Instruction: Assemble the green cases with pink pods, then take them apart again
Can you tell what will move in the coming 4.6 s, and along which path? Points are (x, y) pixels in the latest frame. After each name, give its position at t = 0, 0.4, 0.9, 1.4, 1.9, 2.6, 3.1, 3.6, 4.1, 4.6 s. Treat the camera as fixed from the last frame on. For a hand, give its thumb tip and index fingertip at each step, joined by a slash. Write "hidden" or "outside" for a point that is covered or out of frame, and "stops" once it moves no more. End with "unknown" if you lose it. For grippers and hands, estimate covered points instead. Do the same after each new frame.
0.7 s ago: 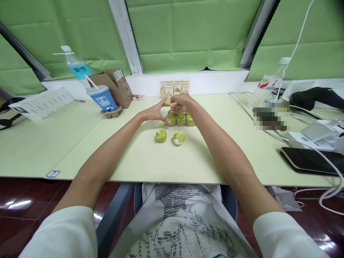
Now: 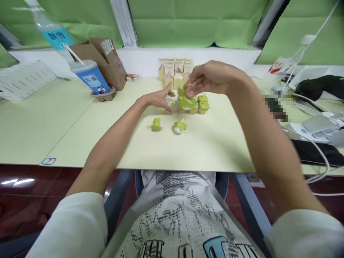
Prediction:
green case with loop: (184, 92) (190, 119) stops
green case with loop: (188, 103) (196, 128) stops
green case with loop: hidden hidden hidden hidden (211, 100) (206, 121) stops
green case with loop: hidden hidden hidden hidden (218, 111) (212, 132) stops
green case with loop: hidden hidden hidden hidden hidden hidden (216, 92) (217, 119) stops
green case with loop: hidden hidden hidden hidden hidden hidden (220, 70) (226, 128) stops
green case with loop: hidden hidden hidden hidden (202, 98) (202, 98) (202, 98) (202, 98) (219, 97) (238, 95)
green case with loop: (204, 106) (204, 106) (204, 106) (204, 106) (204, 106) (204, 106) (204, 106) (204, 106) (207, 96) (246, 97)
left hand: (175, 107)/(169, 75) (185, 109)/(187, 82) (186, 114)/(184, 86) unknown
right hand: (187, 80)/(184, 85) (192, 89)/(189, 88) (180, 86)/(182, 87) (176, 95)/(178, 92) (213, 87)/(212, 90) (189, 93)/(191, 89) (217, 68)/(217, 71) (217, 84)/(214, 83) (204, 84)/(205, 86) (241, 89)/(240, 93)

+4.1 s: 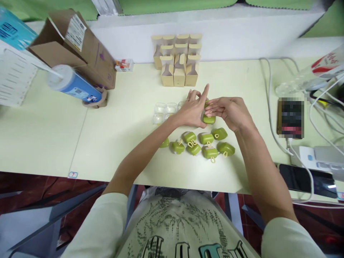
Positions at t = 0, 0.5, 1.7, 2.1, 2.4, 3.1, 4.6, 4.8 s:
green case with loop: (225, 112) (248, 116) (229, 126) stops
green case with loop: (209, 119) (253, 131) (246, 144) stops
set of clear plastic cups: (175, 112) (175, 112) (175, 112) (175, 112) (175, 112) (175, 112) (181, 109) (181, 108)
clear plastic cup: hidden (234, 109) (234, 109) (211, 102) (209, 105) (211, 105) hidden hidden
left hand: (205, 128)/(210, 85) (188, 122)/(189, 91) (148, 110)/(149, 108) (147, 111)/(149, 109) (147, 112)/(150, 109) (165, 131)/(161, 99) (183, 124)/(185, 98) (182, 124)/(185, 94)
right hand: (208, 102)/(209, 105) (252, 117)/(249, 121) (218, 103)/(215, 97) (215, 106)/(212, 106) (211, 107)/(211, 107) (214, 107)/(211, 105) (181, 120)/(182, 97) (181, 120)/(182, 93)

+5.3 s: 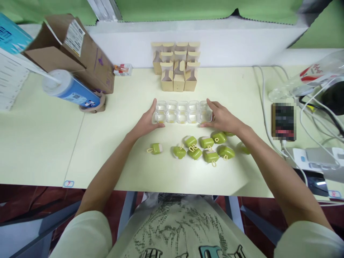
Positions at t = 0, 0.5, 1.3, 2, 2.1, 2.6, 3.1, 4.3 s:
green case with loop: (156, 148) (156, 148) (161, 155) (163, 146) (164, 145) (165, 139) (154, 141) (163, 133)
pink pod: hidden hidden (166, 157) (172, 135) (170, 134) (169, 138) (170, 128) (224, 105)
left hand: (166, 127)/(155, 98) (163, 126)/(151, 100) (161, 162)/(164, 148) (168, 133)/(177, 127) (166, 131)/(175, 125) (163, 135)/(168, 133) (155, 143)/(154, 137) (162, 137)/(165, 127)
right hand: (199, 127)/(204, 98) (203, 124)/(210, 97) (166, 165)/(157, 155) (173, 137)/(169, 133) (171, 135)/(167, 131) (170, 141)/(167, 135) (172, 146)/(170, 138) (221, 109)/(218, 101)

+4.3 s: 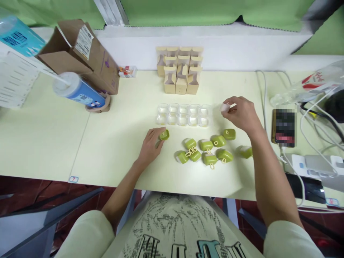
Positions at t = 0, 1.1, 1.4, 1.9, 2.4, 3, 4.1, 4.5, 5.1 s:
green case with loop: (183, 156) (182, 155) (181, 154) (175, 139) (173, 136) (169, 131) stops
green case with loop: (195, 155) (195, 155) (195, 155) (195, 155) (195, 155) (195, 155) (195, 155) (191, 157) (174, 148)
pink pod: (225, 109) (215, 110) stops
pink pod: hidden (178, 165) (190, 157) (234, 112) (224, 114) stops
pink pod: hidden hidden hidden hidden hidden (182, 146) (235, 114) stops
left hand: (163, 138)/(166, 129) (176, 163)/(179, 152) (174, 152)/(178, 146) (172, 146)/(177, 141) (186, 142)/(196, 140) (183, 145)/(183, 129) (169, 148)/(176, 139) (193, 162)/(199, 146) (181, 161)/(186, 144)
right hand: (222, 113)/(219, 105) (179, 166)/(172, 154) (184, 160)/(182, 148) (224, 113)/(227, 108) (232, 119)/(227, 117) (186, 146)/(177, 136) (223, 136)/(219, 135) (197, 166)/(195, 157) (186, 164)/(181, 155)

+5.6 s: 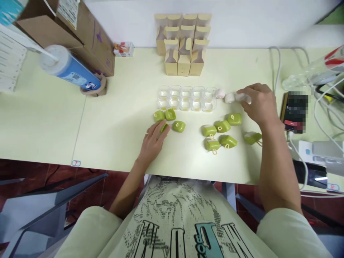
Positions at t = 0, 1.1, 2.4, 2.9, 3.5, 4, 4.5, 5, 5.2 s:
green case with loop: (209, 130) (186, 133) (176, 139) stops
green case with loop: (222, 126) (222, 126) (222, 126) (220, 128) (190, 127) (193, 126) (196, 126) (200, 125) (195, 127)
pink pod: hidden (193, 132) (220, 114) stops
pink pod: hidden hidden hidden hidden (197, 128) (188, 131) (194, 129) (206, 127) (243, 110)
left hand: (164, 137)/(170, 128) (185, 132)/(190, 123) (173, 145)/(177, 138) (196, 148)/(207, 145) (192, 137)/(191, 120) (182, 126)/(189, 112) (191, 130)/(195, 109) (202, 133)/(203, 115) (197, 133)/(200, 124)
right hand: (238, 98)/(235, 94) (191, 141)/(189, 128) (229, 110)/(226, 107) (222, 130)/(216, 122) (191, 134)/(188, 119) (191, 137)/(186, 131) (193, 132)/(188, 118) (205, 130)/(202, 118) (233, 115)/(236, 103)

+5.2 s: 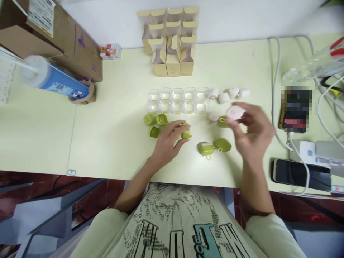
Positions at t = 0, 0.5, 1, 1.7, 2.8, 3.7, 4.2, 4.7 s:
green case with loop: (206, 148) (206, 148) (206, 148) (206, 148) (206, 148) (195, 144) (182, 142) (187, 138)
green case with loop: (223, 121) (226, 121) (189, 137) hidden (211, 123) (188, 123) stops
pink pod: (235, 113) (214, 105) stops
pink pod: hidden hidden (196, 138) (170, 137) (221, 123) (225, 113) stops
pink pod: hidden hidden hidden hidden hidden (200, 146) (188, 144) (192, 144)
left hand: (188, 138)/(191, 128) (195, 148)/(207, 145) (194, 146)/(193, 126) (167, 137)/(170, 124) (203, 131)/(205, 116) (199, 147)/(203, 138) (187, 149)/(186, 132) (186, 146)/(193, 129)
right hand: (224, 119)/(228, 105) (224, 125)/(229, 115) (191, 146)/(189, 130) (172, 142)/(166, 132) (213, 132)/(214, 119) (215, 141)/(212, 132) (188, 146)/(182, 137) (188, 149)/(188, 138)

